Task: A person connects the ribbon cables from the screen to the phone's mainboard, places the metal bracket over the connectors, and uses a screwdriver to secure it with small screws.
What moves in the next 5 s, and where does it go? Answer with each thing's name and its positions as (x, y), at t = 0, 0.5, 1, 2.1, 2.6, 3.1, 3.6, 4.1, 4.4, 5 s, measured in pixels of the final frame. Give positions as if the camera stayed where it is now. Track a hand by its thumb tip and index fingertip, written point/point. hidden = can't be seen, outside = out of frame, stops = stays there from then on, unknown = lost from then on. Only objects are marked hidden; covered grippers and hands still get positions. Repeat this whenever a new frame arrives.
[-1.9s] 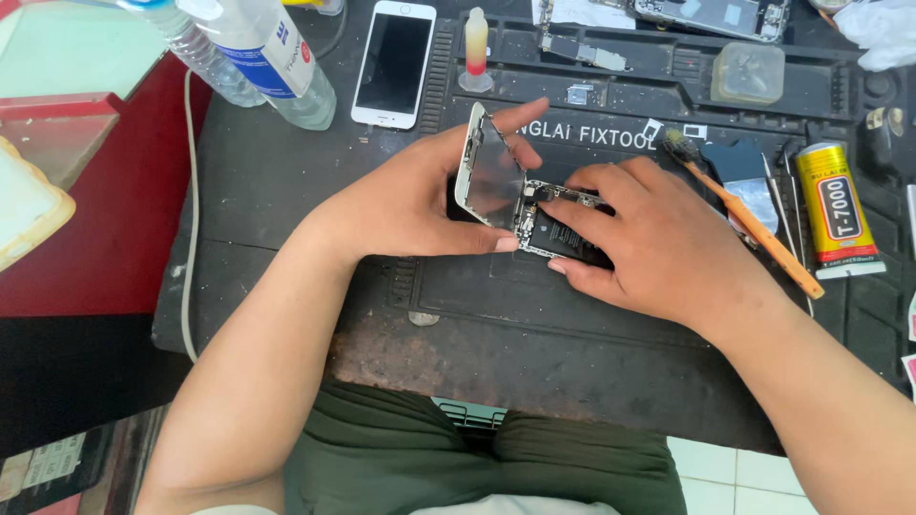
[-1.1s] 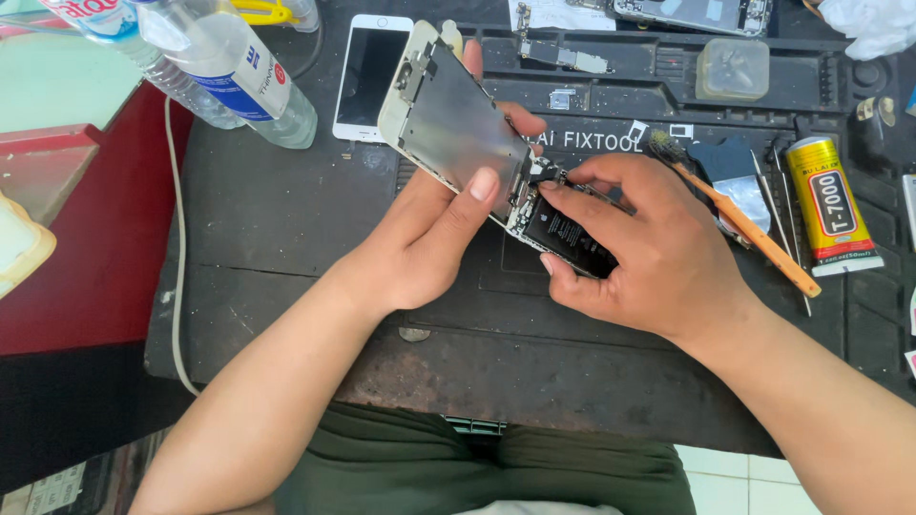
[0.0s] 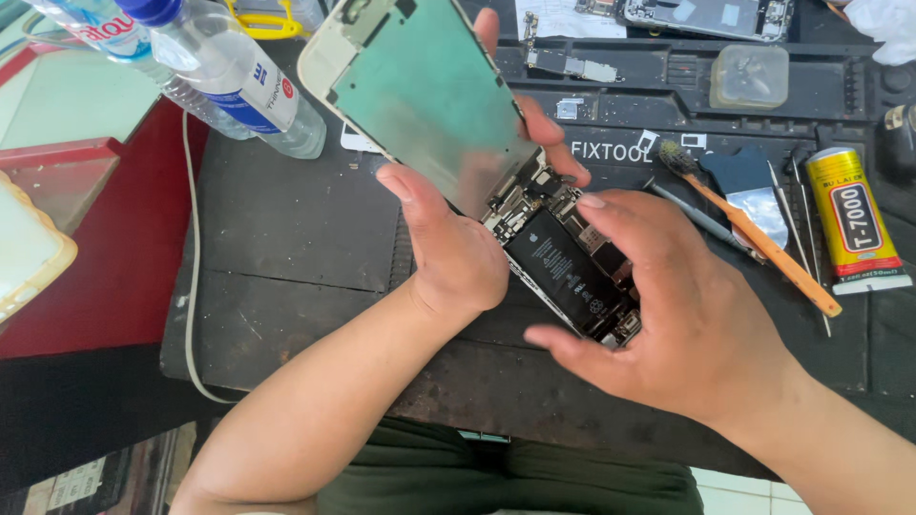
white phone screen assembly: (425, 93) (455, 104) (565, 115) (528, 123) (604, 149) (568, 132) (574, 131) (537, 114) (510, 119) (492, 128)
left hand: (388, 185)/(484, 30) (420, 186)/(558, 151) (522, 209)/(577, 94) (484, 219)/(576, 173) (512, 249)/(592, 83) (515, 227)/(565, 134) (518, 230)/(572, 133) (495, 210)/(553, 145) (464, 173)/(556, 133) (464, 228)/(556, 168)
right hand: (538, 348)/(599, 214) (554, 317)/(587, 214) (563, 316)/(580, 220) (567, 303)/(578, 217) (563, 305)/(582, 221) (562, 307)/(568, 216) (568, 303)/(582, 217) (560, 302)/(573, 216) (566, 323)/(600, 222) (562, 337)/(591, 226)

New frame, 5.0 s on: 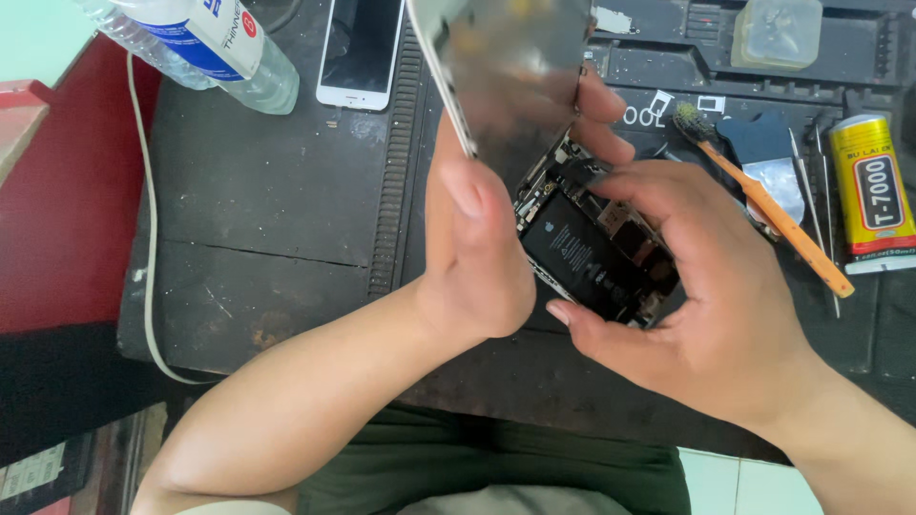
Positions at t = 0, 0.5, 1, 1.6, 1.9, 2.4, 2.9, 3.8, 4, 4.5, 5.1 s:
white phone screen assembly: (508, 64) (639, 135) (663, 138) (553, 100) (487, 66) (541, 77) (555, 82) (650, 104) (646, 102) (622, 100) (575, 96)
opened phone body with battery: (597, 246) (594, 243) (605, 241) (602, 235) (585, 220) (586, 222) (589, 225) (596, 235) (593, 233) stops
left hand: (473, 194)/(578, 123) (556, 259)/(602, 83) (596, 278)/(628, 106) (552, 221)/(611, 122) (441, 105)/(575, 92) (507, 163)/(569, 83) (525, 166)/(567, 78) (583, 182)/(620, 62) (580, 182)/(608, 63) (570, 174)/(600, 68) (545, 169)/(582, 73)
right hand: (565, 319)/(604, 196) (578, 237)/(594, 188) (600, 208)/(603, 189) (593, 218)/(613, 166) (539, 346)/(607, 160) (568, 280)/(597, 167) (567, 279)/(600, 166) (578, 279)/(590, 172) (578, 276)/(591, 168) (575, 275)/(582, 165) (574, 286)/(571, 178)

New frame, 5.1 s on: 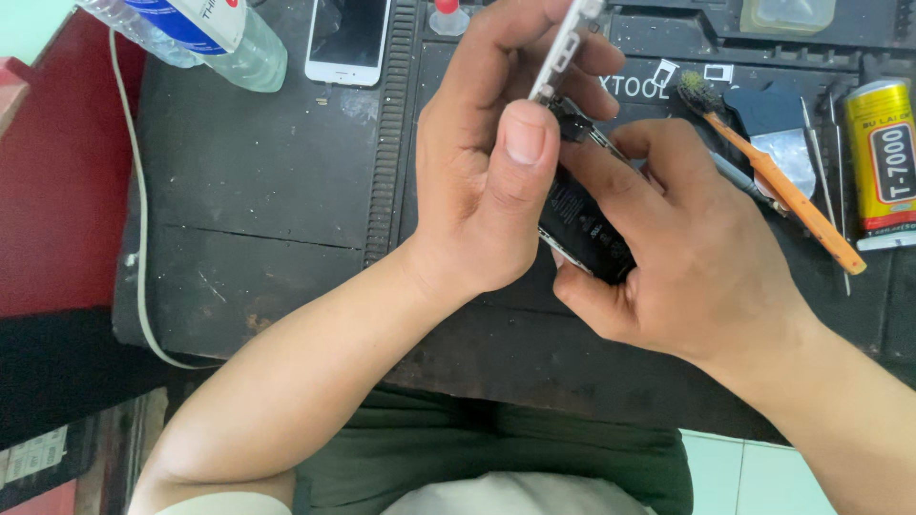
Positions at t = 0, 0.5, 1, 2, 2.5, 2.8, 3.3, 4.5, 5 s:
white phone screen assembly: (565, 50) (538, 51) (545, 48) (514, 49) (524, 53) (514, 56) (509, 64) (525, 69) (520, 58)
opened phone body with battery: (582, 207) (581, 197) (578, 201) (574, 197) (576, 199) (571, 198) (569, 199) (595, 204) (611, 202)
left hand: (531, 129)/(574, 28) (504, 123)/(571, 52) (503, 126)/(565, 38) (461, 103)/(569, 35) (480, 108)/(574, 40) (465, 105)/(573, 47) (450, 102)/(564, 39) (574, 121)/(574, 34) (587, 112)/(630, 44)
right hand: (571, 264)/(567, 151) (571, 252)/(591, 143) (573, 256)/(575, 146) (571, 246)/(597, 137) (572, 249)/(587, 138) (568, 243)/(578, 134) (568, 240)/(581, 132) (581, 237)/(600, 134) (596, 252)/(610, 131)

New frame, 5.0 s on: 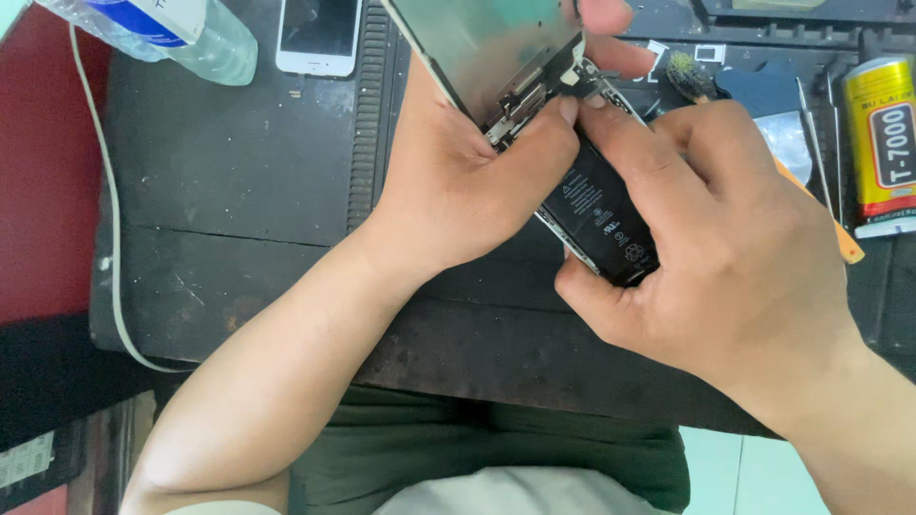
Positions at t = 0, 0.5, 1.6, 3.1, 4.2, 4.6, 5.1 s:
white phone screen assembly: (490, 46) (471, 34) (558, 75) (463, 75) (500, 76) (483, 69) (435, 67)
opened phone body with battery: (594, 197) (601, 193) (617, 252) (538, 224) (550, 252) (534, 242) (535, 228)
left hand: (565, 102)/(604, 27) (554, 113)/(610, 19) (562, 166)/(673, 131) (385, 57)/(547, 63) (444, 43)/(561, 90) (416, 20)/(547, 76) (417, 45)/(523, 68)
right hand: (582, 249)/(593, 122) (587, 228)/(662, 100) (625, 181)/(599, 190) (598, 224)/(618, 112) (621, 187)/(591, 128) (608, 200)/(572, 152) (587, 208)/(556, 144)

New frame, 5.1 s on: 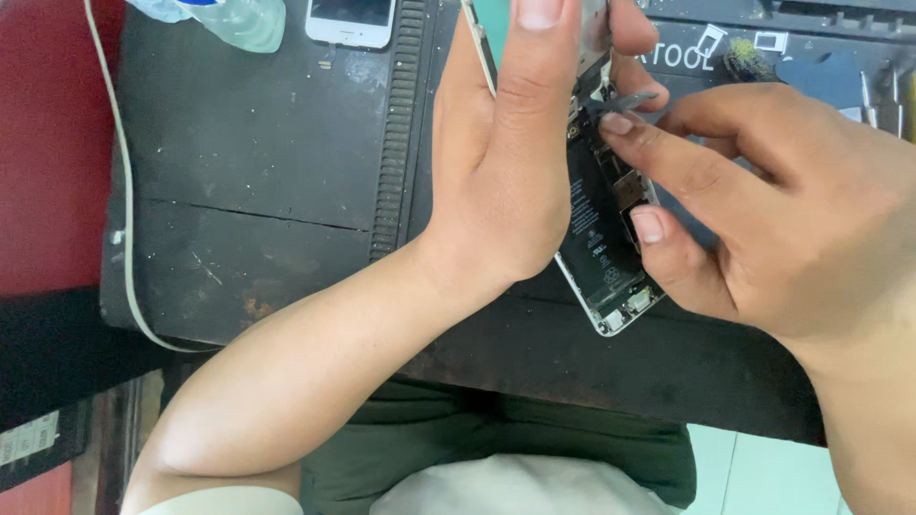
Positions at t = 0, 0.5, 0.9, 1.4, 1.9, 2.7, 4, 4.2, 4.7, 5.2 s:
white phone screen assembly: (537, 36) (439, 44) (458, 47) (355, 37) (189, 72) (386, 176) (412, 95) (378, 69) (382, 42) (361, 36)
opened phone body with battery: (608, 222) (596, 197) (592, 191) (592, 197) (598, 202) (608, 202) (607, 203) (606, 204) (603, 203) (593, 201)
left hand: (541, 5)/(624, 43) (476, 32)/(601, 41) (469, 43)/(604, 55) (547, 110)/(559, 63) (480, 264)/(323, 121) (573, 307)/(636, 46) (449, 314)/(627, 61) (442, 318)/(609, 77) (389, 226)/(628, 27) (460, 252)/(646, 61)
right hand: (656, 201)/(621, 131) (557, 260)/(603, 120) (556, 246)/(594, 121) (562, 250)/(597, 144) (549, 280)/(609, 177) (566, 265)/(611, 152) (568, 243)/(609, 144) (569, 247)/(604, 145) (570, 239)/(613, 142) (562, 250)/(620, 136)

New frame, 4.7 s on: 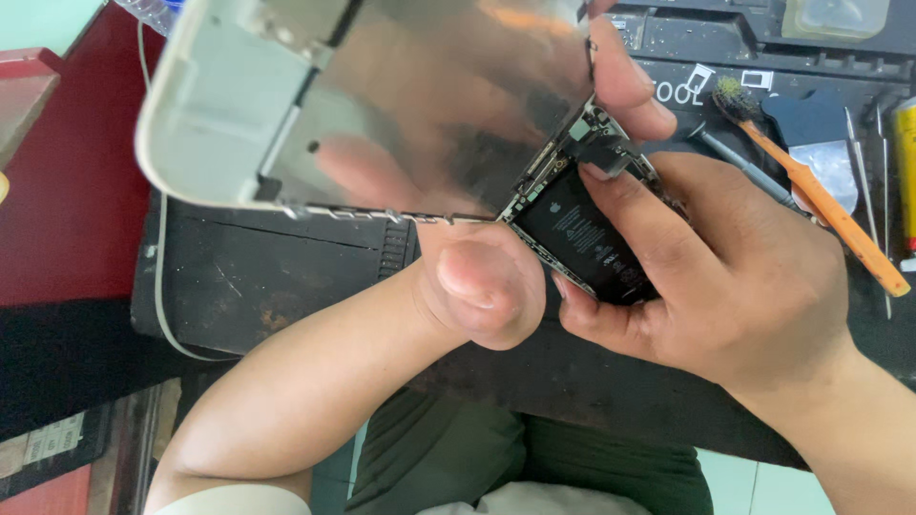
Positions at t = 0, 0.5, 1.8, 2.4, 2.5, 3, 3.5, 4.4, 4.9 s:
white phone screen assembly: (394, 100) (377, 96) hidden hidden hidden hidden (574, 58) (578, 90) (573, 78)
opened phone body with battery: (590, 229) (581, 227) (619, 231) (615, 237) (615, 237) (611, 244) (612, 233) (621, 211) (660, 202)
left hand: (395, 246)/(595, 86) (451, 268)/(612, 112) (538, 81)/(628, 74) (547, 90)/(626, 78) (546, 91)/(629, 73) (565, 111)/(629, 111) (549, 102)/(632, 73) (540, 83)/(618, 71) (626, 142)/(668, 75)
right hand: (567, 262)/(606, 173) (561, 272)/(613, 168) (589, 298)/(610, 167) (585, 282)/(616, 169) (586, 288)/(614, 165) (584, 286)/(617, 182) (582, 288)/(609, 163) (588, 286)/(631, 143) (600, 265)/(651, 135)

